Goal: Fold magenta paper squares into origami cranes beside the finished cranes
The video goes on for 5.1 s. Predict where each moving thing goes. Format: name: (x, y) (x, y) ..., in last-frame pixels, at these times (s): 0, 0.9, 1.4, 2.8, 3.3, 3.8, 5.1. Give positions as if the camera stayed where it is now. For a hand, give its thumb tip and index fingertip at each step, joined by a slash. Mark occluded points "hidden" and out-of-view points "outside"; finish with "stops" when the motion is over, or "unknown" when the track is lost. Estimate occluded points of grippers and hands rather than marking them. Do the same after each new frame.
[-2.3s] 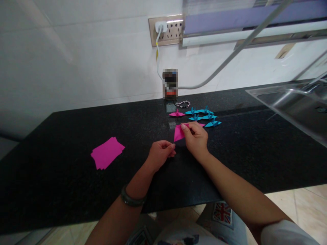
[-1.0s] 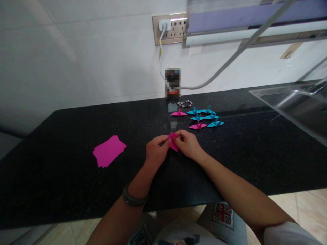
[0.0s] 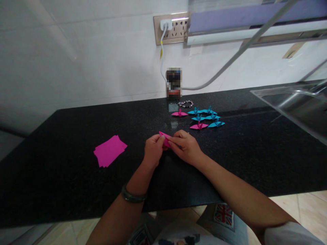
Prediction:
partly folded magenta paper: (165, 140) (171, 137) (173, 140) (174, 145) (171, 142) stops
left hand: (166, 136)/(168, 138) (168, 136)/(166, 138) (172, 137)/(175, 139) (174, 140)/(173, 140) (171, 138)/(170, 139) (169, 137)/(171, 140) (172, 139)/(172, 139)
right hand: (171, 143)/(166, 140) (175, 137)/(175, 136) (174, 137)/(174, 135) (177, 133)/(175, 136) (173, 138)/(174, 140) stops

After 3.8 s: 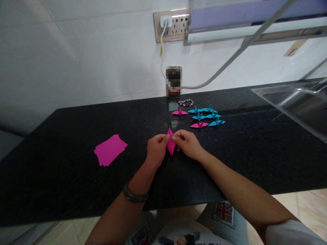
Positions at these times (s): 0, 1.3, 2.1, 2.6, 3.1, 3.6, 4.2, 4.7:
partly folded magenta paper: (171, 142) (172, 141) (172, 142) (172, 142) (175, 147) (175, 146) (178, 135) (171, 136)
left hand: (170, 136)/(171, 139) (173, 138)/(173, 138) (170, 138)/(172, 137) (171, 137)/(173, 139) (176, 141)/(176, 144) (176, 141)/(176, 144) (177, 142)/(171, 133) (167, 133)/(172, 137)
right hand: (172, 138)/(173, 139) (173, 137)/(174, 139) (173, 137)/(174, 140) (173, 137)/(174, 138) (173, 138)/(174, 140) (178, 129)/(176, 139) (182, 127)/(185, 134) (176, 138)/(172, 137)

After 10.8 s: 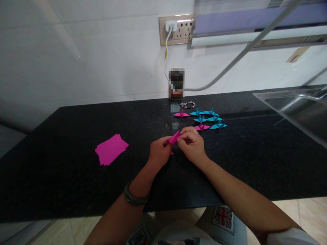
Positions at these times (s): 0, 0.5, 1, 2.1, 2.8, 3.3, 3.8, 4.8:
left hand: (175, 141)/(176, 137) (176, 141)/(177, 137) (178, 145)/(178, 140) (175, 141)/(177, 143) (175, 141)/(176, 144) (175, 141)/(176, 143) (175, 142)/(177, 146) (173, 139)/(174, 136)
right hand: (180, 139)/(179, 141) (179, 141)/(178, 142) (181, 138)/(177, 135) (178, 139)/(176, 137) (177, 141)/(173, 141) (176, 142)/(172, 140) (176, 140)/(174, 141) (180, 139)/(175, 137)

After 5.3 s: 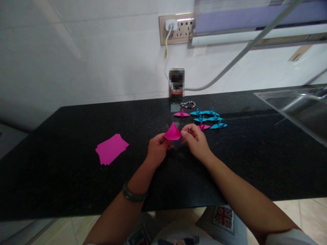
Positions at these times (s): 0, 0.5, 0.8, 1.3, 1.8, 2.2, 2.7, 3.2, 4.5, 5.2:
partly folded magenta paper: (173, 133) (175, 139) (177, 138) (177, 139) (176, 141) (176, 143) (175, 136) (172, 132) (172, 144) (172, 142)
left hand: (173, 138)/(173, 136) (174, 140)/(175, 137) (172, 137)/(175, 137) (174, 138)/(176, 138) (174, 139)/(176, 139) (174, 139)/(175, 141) (163, 131)/(169, 130) (167, 135)/(165, 127) (172, 138)/(174, 143) (170, 136)/(173, 141)
right hand: (182, 134)/(181, 132) (173, 140)/(174, 138) (177, 136)/(178, 138) (175, 139)/(178, 140) (179, 136)/(177, 139) (181, 133)/(178, 133) (181, 133)/(182, 131) (175, 138)/(179, 137) (175, 141)/(171, 137) (175, 137)/(170, 137)

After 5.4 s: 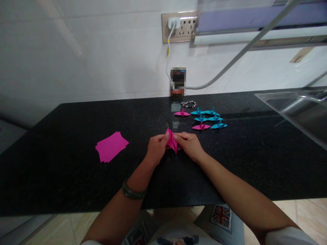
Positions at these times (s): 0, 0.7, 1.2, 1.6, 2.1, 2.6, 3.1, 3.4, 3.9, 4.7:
left hand: (169, 134)/(173, 138) (173, 137)/(173, 144) (175, 141)/(175, 142) (177, 143)/(175, 146) (176, 144)/(175, 146) (176, 146)/(175, 147) (173, 140)/(173, 136) stops
right hand: (175, 136)/(171, 135) (175, 136)/(171, 136) (175, 136)/(172, 137) (174, 138)/(172, 138) (175, 138)/(174, 139) (179, 130)/(180, 139) (176, 136)/(175, 137) (177, 135)/(176, 137) (175, 140)/(175, 140) (175, 137)/(176, 138)

